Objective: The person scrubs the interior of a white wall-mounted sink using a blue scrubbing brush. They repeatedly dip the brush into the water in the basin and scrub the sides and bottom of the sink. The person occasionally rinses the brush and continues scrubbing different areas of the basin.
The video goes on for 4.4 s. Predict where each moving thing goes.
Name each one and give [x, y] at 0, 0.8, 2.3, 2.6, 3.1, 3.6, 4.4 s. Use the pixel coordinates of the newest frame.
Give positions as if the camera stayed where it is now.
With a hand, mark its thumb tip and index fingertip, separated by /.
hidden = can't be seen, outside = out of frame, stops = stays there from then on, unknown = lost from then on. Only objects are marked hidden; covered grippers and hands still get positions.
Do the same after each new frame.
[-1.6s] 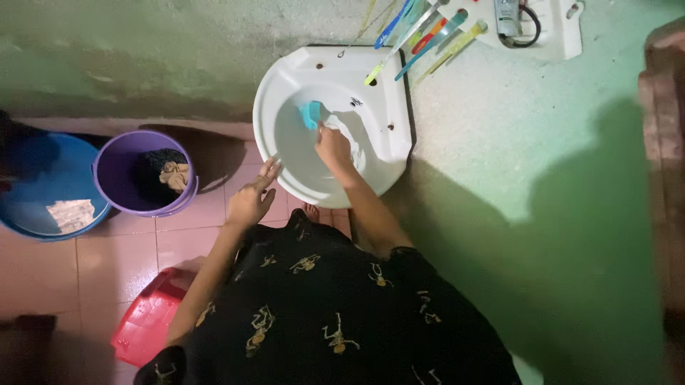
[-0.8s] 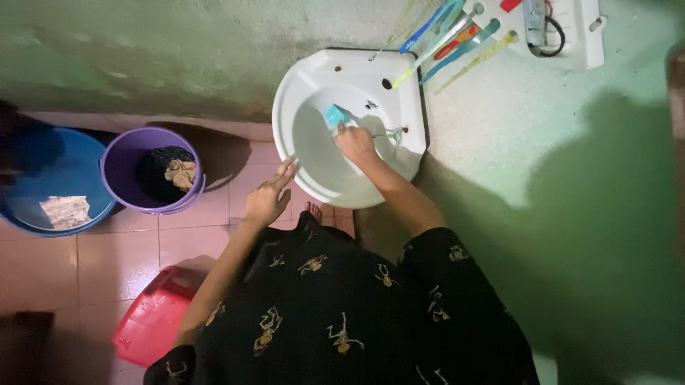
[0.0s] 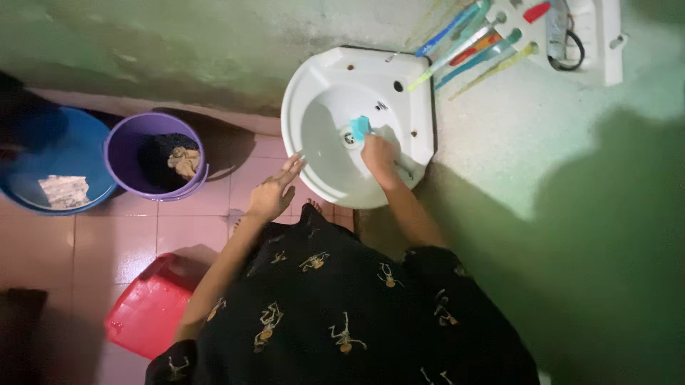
blue scrubbing brush: [366, 135] [335, 142] [348, 151] [349, 154] [346, 146] [340, 148] [340, 133]
left hand: [291, 191]/[303, 159] [286, 194]/[300, 163] [257, 199]/[254, 182] [255, 200]/[254, 184] [294, 194]/[292, 168] [310, 195]/[307, 169] [314, 192]/[314, 169]
right hand: [367, 143]/[367, 141] [345, 152]/[346, 152] [361, 159]/[360, 157] [364, 164]/[363, 159] [357, 153]/[357, 156] [360, 151]/[355, 151] [346, 149]/[341, 147]

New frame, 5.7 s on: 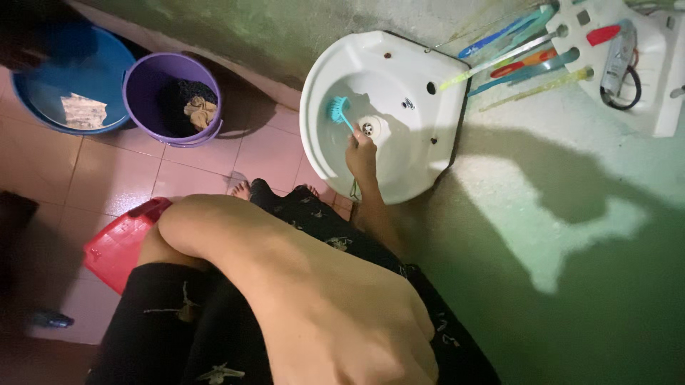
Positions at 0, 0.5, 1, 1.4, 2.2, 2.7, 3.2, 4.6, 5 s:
blue scrubbing brush: [347, 122] [341, 117] [344, 109] [343, 117] [343, 127] [338, 134] [338, 149] [362, 139] [363, 95]
left hand: outside [306, 155]/[296, 144] [312, 150]/[300, 138] [312, 148]/[300, 138] [314, 159]/[304, 149] [319, 157]/[308, 138] [307, 156]/[294, 148] [342, 162]/[355, 115] [350, 126]/[373, 94]
right hand: [351, 135]/[353, 122] [349, 130]/[345, 122] [341, 119]/[343, 117] [349, 122]/[344, 120] [351, 132]/[346, 131] [345, 139]/[343, 142] [345, 153]/[344, 157] [363, 155]/[364, 158] [347, 106]/[352, 113]

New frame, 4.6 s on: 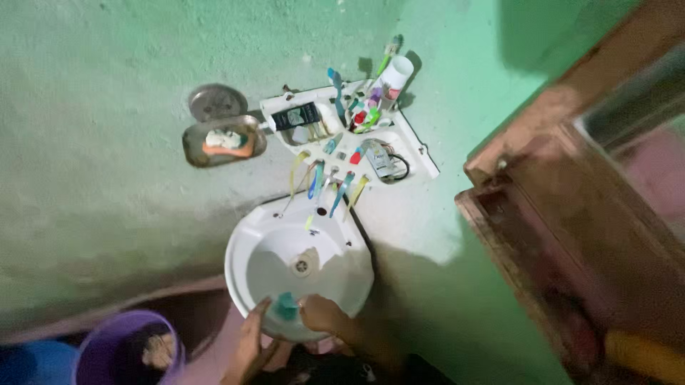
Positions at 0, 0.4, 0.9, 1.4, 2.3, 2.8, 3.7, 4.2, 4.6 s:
blue scrubbing brush: [293, 308] [271, 281] [293, 267] [309, 265] [313, 261] [309, 264] [287, 272] [285, 269] [303, 271]
left hand: [284, 342]/[267, 305] [274, 310]/[275, 278] [293, 278]/[299, 274] [307, 279]/[311, 275] [316, 273]/[314, 269] [312, 273]/[312, 270] [292, 292]/[290, 275] [290, 281]/[291, 279] [306, 285]/[309, 280]
right hand: [301, 320]/[305, 320] [266, 295]/[275, 295] [288, 300]/[294, 300] [297, 291]/[302, 294] [301, 277]/[306, 282] [307, 279]/[313, 285] [296, 301]/[304, 307] [293, 291]/[296, 290] [306, 294]/[311, 298]

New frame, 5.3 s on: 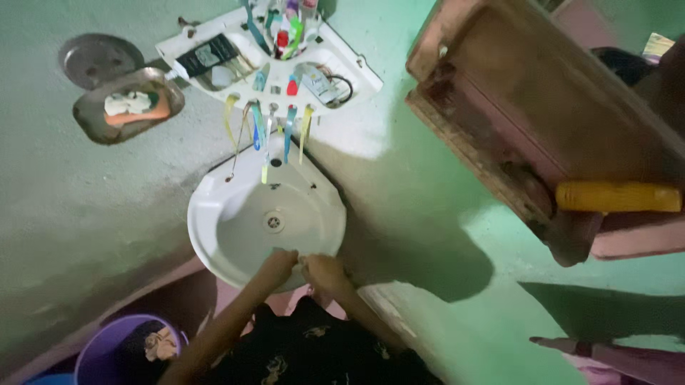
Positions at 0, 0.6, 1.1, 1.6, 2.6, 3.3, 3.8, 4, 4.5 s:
blue scrubbing brush: [294, 260] [291, 249] [292, 249] [293, 251] [294, 254] [295, 253] [285, 231] [279, 253] [270, 227]
left hand: [291, 261]/[292, 259] [287, 248]/[285, 246] [282, 249]/[285, 245] [289, 252]/[289, 250] [290, 254]/[293, 247] [305, 253]/[300, 246] [308, 276]/[298, 266] [309, 279]/[298, 269] [314, 280]/[301, 271]
right hand: [305, 268]/[308, 267] [439, 223]/[451, 208] [523, 230]/[534, 226] [615, 213]/[632, 213] [416, 220]/[422, 218] [310, 268]/[300, 255] [303, 238]/[304, 237] [299, 251]/[300, 251] [289, 224]/[287, 226]

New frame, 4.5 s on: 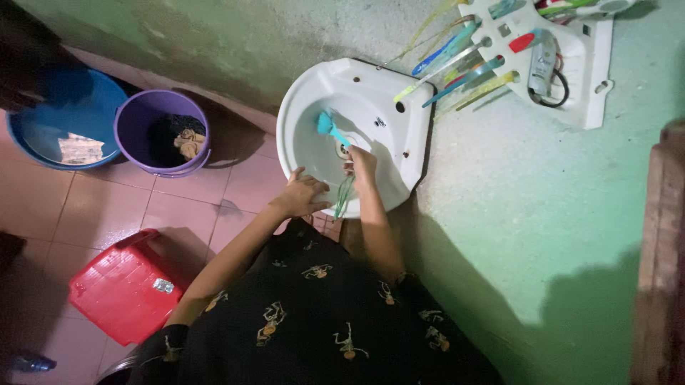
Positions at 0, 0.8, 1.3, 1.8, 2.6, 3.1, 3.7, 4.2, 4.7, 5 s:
blue scrubbing brush: [337, 135] [322, 141] [329, 132] [336, 131] [337, 131] [370, 179] [364, 157] [329, 137] [319, 142] [311, 154]
left hand: [329, 207]/[326, 190] [326, 205]/[324, 197] [324, 203]/[325, 198] [326, 204]/[328, 198] [326, 205]/[328, 199] [323, 202]/[325, 198] [318, 200]/[315, 176] [306, 189]/[274, 150] stops
right hand: [352, 149]/[349, 149] [332, 151]/[330, 145] [334, 134]/[330, 130] [334, 138]/[333, 130] [340, 133]/[337, 132] [371, 181]/[374, 178] [356, 165]/[366, 162] [336, 143]/[332, 146] [322, 149]/[320, 140] [317, 163]/[315, 150]

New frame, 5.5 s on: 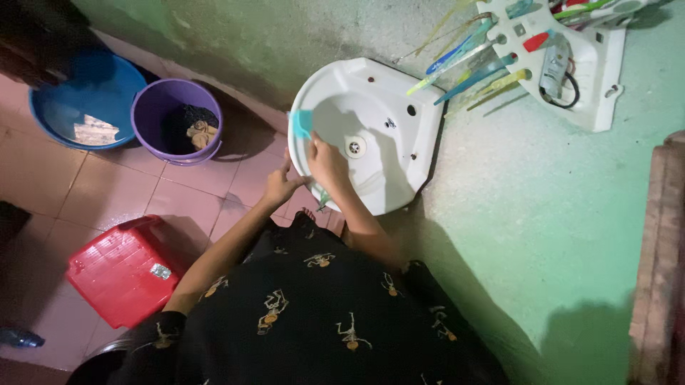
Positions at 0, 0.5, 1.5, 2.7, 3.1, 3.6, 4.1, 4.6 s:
blue scrubbing brush: [308, 133] [301, 143] [302, 128] [306, 134] [305, 133] [313, 84] [309, 87] [302, 111]
left hand: [308, 181]/[290, 151] [307, 181]/[285, 149] [298, 177]/[283, 146] [302, 171]/[299, 161] [303, 164]/[299, 146] [301, 171]/[298, 156] [302, 171]/[297, 164] [299, 173]/[295, 163]
right hand: [311, 143]/[312, 132] [303, 158]/[307, 145] [299, 135]/[302, 123] [305, 146]/[311, 138] [303, 141]/[309, 127] [310, 96]/[315, 85] [307, 97]/[311, 101] [303, 123]/[307, 127]

